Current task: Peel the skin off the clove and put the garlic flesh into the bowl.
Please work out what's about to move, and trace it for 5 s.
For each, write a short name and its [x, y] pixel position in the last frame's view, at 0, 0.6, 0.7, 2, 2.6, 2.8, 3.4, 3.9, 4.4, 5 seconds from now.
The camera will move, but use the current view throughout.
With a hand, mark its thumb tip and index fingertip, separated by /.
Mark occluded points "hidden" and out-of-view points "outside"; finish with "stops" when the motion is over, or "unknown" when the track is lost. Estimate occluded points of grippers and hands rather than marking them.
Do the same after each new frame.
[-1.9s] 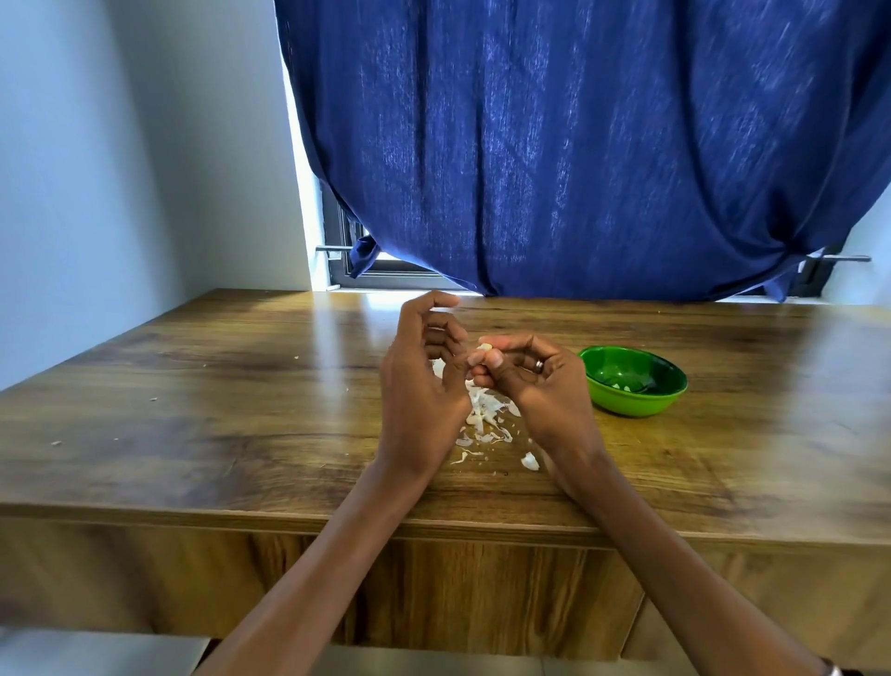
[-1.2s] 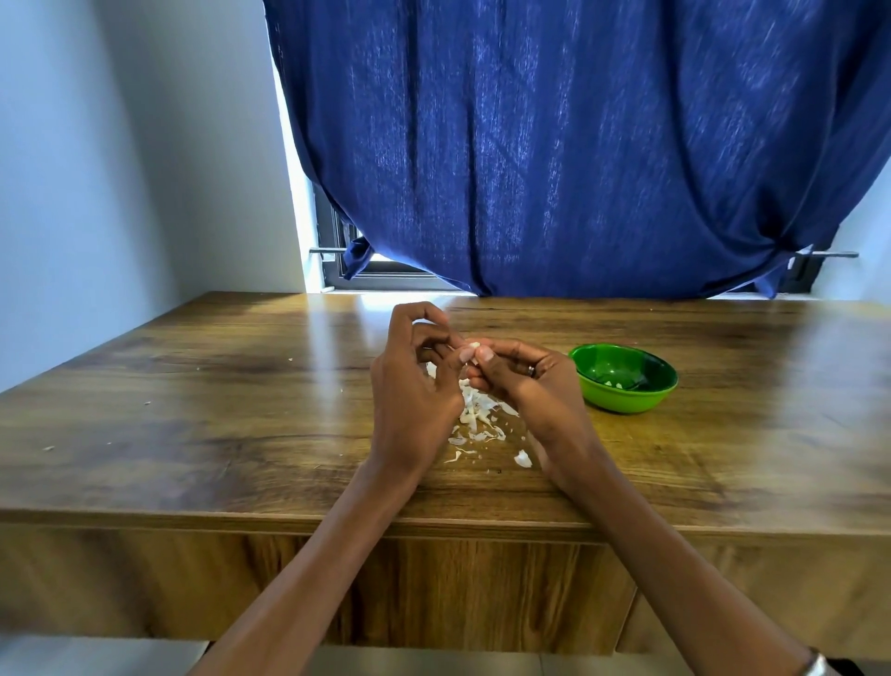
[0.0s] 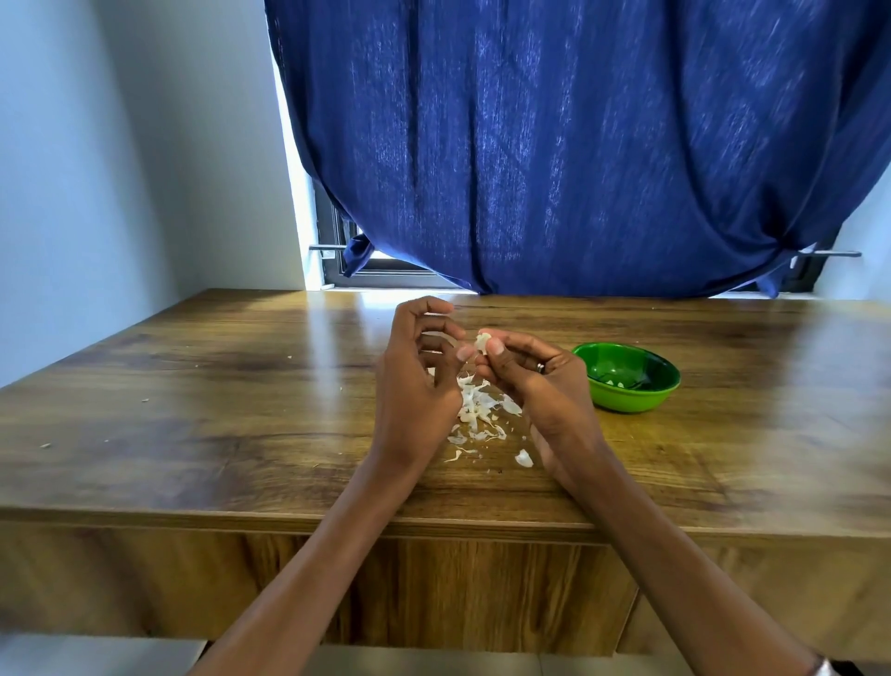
left hand: [470, 345]/[453, 310] [478, 350]/[449, 313] [480, 349]/[449, 316] [484, 354]/[453, 317] [478, 347]/[439, 319] [471, 351]/[432, 325] [469, 349]/[434, 308] [467, 343]/[432, 306] [474, 343]/[428, 300] [470, 341]/[434, 309]

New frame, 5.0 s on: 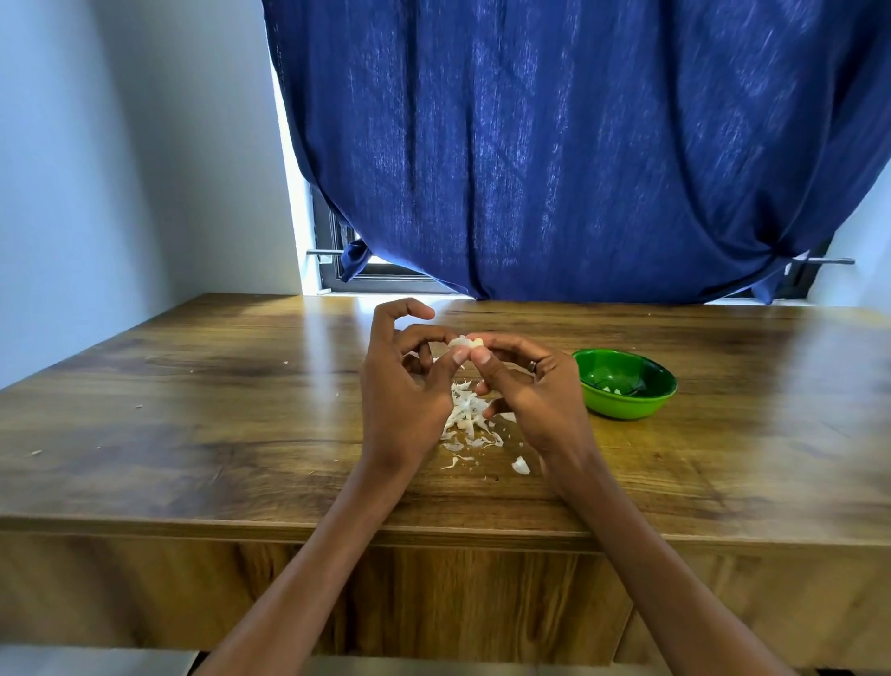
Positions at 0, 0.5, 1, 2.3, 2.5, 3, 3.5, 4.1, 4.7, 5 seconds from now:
plump garlic clove: [471, 344] [473, 347] [478, 348] [551, 334] [598, 351] [602, 382] stops
left hand: [467, 348]/[431, 316] [467, 351]/[442, 308] [468, 354]/[449, 315] [400, 340]/[413, 318] [418, 344]/[427, 337] [407, 352]/[417, 339] [402, 378]/[415, 351] [386, 379]/[402, 349] [371, 381]/[397, 353] [396, 364]/[415, 347]
right hand: [476, 354]/[474, 339] [479, 356]/[473, 343] [482, 352]/[479, 346] [559, 340]/[561, 323] [605, 347]/[601, 340] [607, 341]/[597, 332] [484, 396]/[470, 390] [463, 403]/[449, 400] [435, 425]/[425, 420] [444, 379]/[444, 372]

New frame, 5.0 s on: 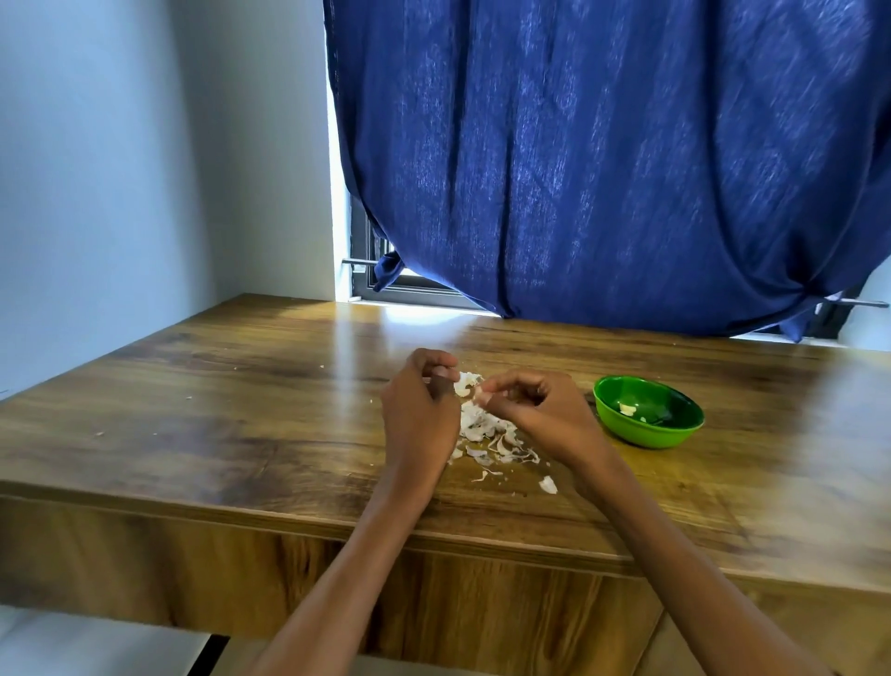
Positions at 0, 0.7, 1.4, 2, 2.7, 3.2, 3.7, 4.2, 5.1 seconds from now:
slender garlic clove: [477, 393] [502, 382] [510, 386] [514, 384] [511, 385] [506, 388] [510, 386] [507, 386] [498, 388]
left hand: [432, 377]/[451, 362] [499, 386]/[491, 354] [482, 400]/[495, 367] [492, 391]/[499, 365] [502, 393]/[493, 364] [498, 390]/[486, 356] [489, 381]/[485, 366] [502, 388]/[494, 373] [479, 396]/[482, 374]
right hand: [478, 395]/[479, 388] [502, 390]/[502, 380] [505, 394]/[506, 394] [509, 394]/[509, 395] [515, 388]/[514, 390] [511, 390]/[508, 386] [520, 391]/[514, 375] [506, 392]/[515, 383] [503, 390]/[503, 385]

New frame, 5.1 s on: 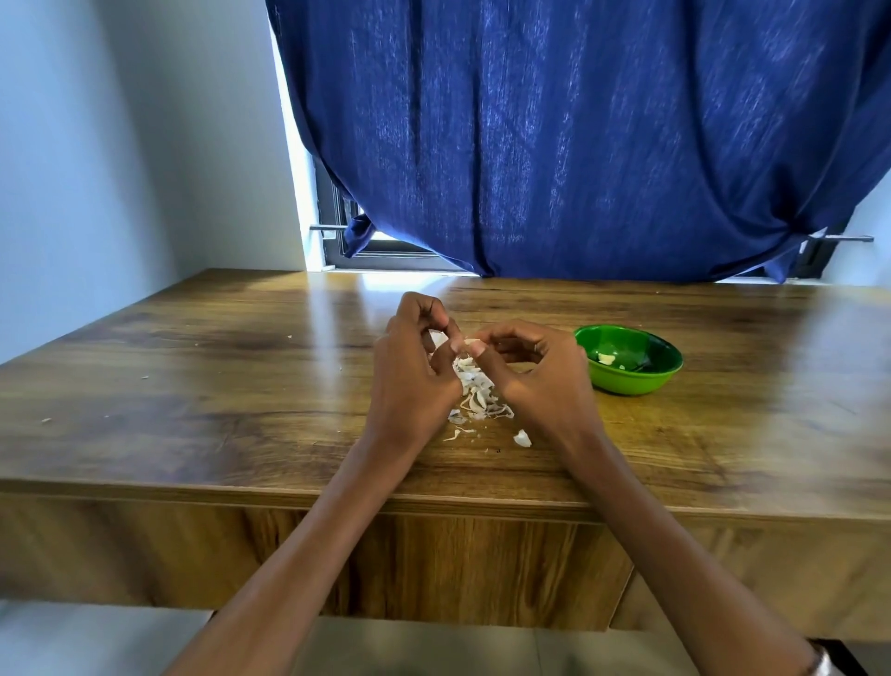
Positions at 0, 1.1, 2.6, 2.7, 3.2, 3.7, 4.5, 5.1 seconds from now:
left hand: [448, 354]/[447, 329] [472, 344]/[453, 315] [493, 341]/[433, 316] [490, 343]/[437, 316] [476, 339]/[434, 319] [476, 339]/[440, 320] [480, 339]/[481, 324] [466, 346]/[461, 304]
right hand: [471, 345]/[471, 340] [488, 343]/[484, 339] [483, 345]/[476, 350] [479, 345]/[470, 362] [484, 338]/[480, 334] [494, 334]/[485, 333] [491, 332]/[484, 338] [483, 341]/[476, 344]

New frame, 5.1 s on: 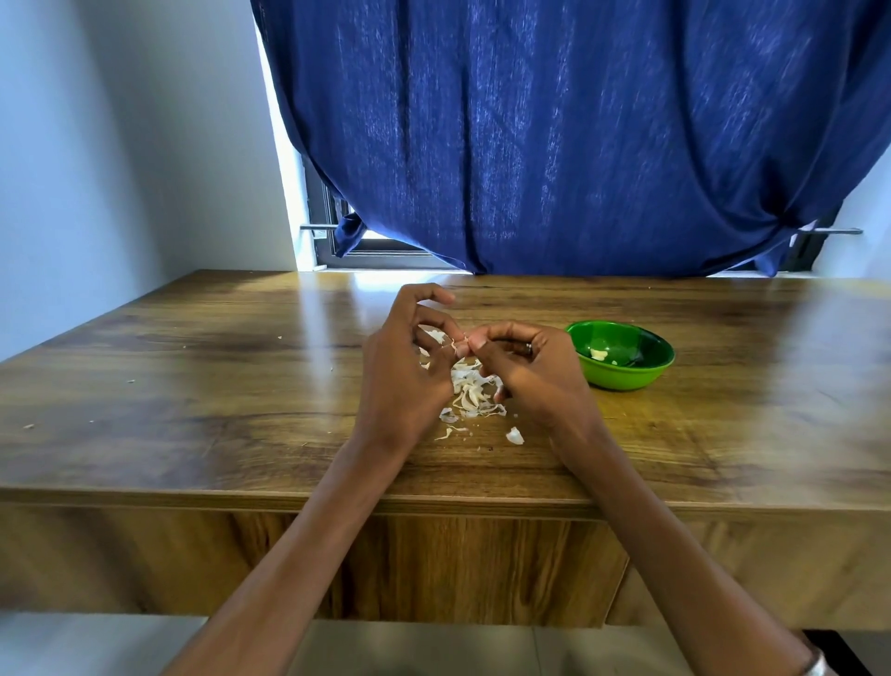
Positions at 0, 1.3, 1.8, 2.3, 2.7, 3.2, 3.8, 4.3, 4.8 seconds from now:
slender garlic clove: [464, 340] [467, 334] [466, 335] [459, 337] [462, 331] [459, 332] [467, 334] [467, 332] [472, 324]
left hand: [456, 344]/[450, 301] [433, 348]/[460, 306] [434, 351]/[448, 310] [438, 344]/[460, 310] [442, 332]/[444, 293] [444, 334]/[442, 301] [457, 337]/[432, 313] [454, 332]/[441, 310] [434, 336]/[462, 319]
right hand: [474, 339]/[467, 342] [468, 337]/[460, 334] [469, 341]/[461, 337] [472, 338]/[463, 343] [475, 336]/[466, 339] [476, 333]/[469, 336] [466, 342]/[469, 331] [473, 335]/[475, 327] [484, 327]/[479, 328]

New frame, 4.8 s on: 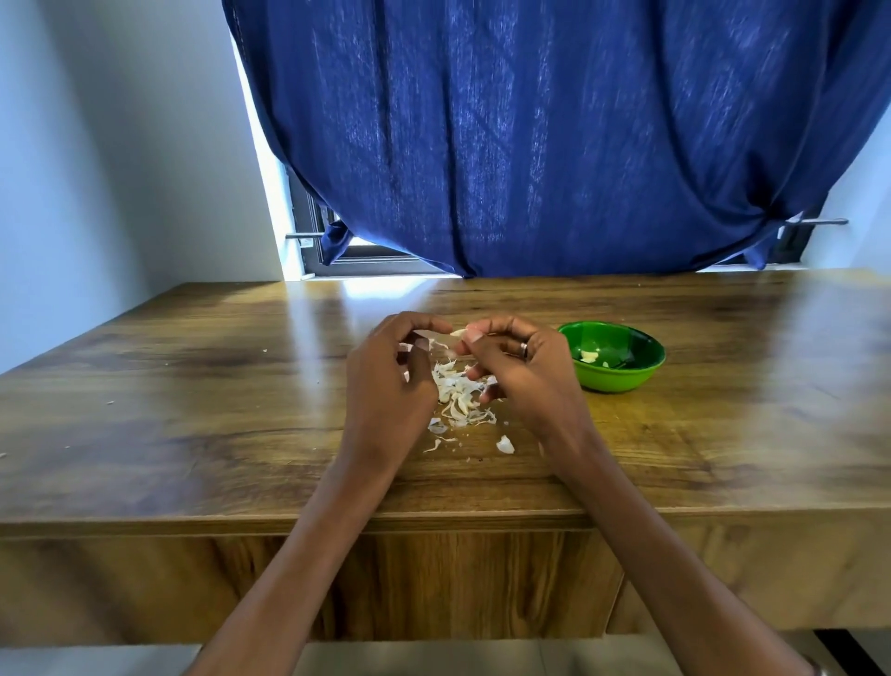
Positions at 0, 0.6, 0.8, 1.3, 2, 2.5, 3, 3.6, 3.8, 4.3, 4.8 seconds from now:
slender garlic clove: [458, 332] [451, 336] [453, 340] [450, 351] [446, 353] [444, 340] [449, 338] [458, 337] [471, 330] [568, 311] hidden
left hand: [420, 344]/[448, 326] [449, 334]/[444, 315] [448, 337]/[425, 306] [445, 351]/[435, 311] [424, 360]/[434, 329] [421, 351]/[434, 326] [433, 337]/[435, 317] [437, 336]/[442, 309] [429, 340]/[439, 311] [394, 358]/[424, 327] [386, 362]/[401, 328]
right hand: [470, 334]/[465, 335] [464, 337]/[455, 343] [461, 346]/[454, 342] [454, 355]/[447, 356] [450, 360]/[443, 361] [451, 353]/[443, 351] [452, 353]/[443, 341] [466, 339]/[456, 330] [470, 334]/[466, 325] [569, 310]/[569, 303] [594, 319]/[583, 310]

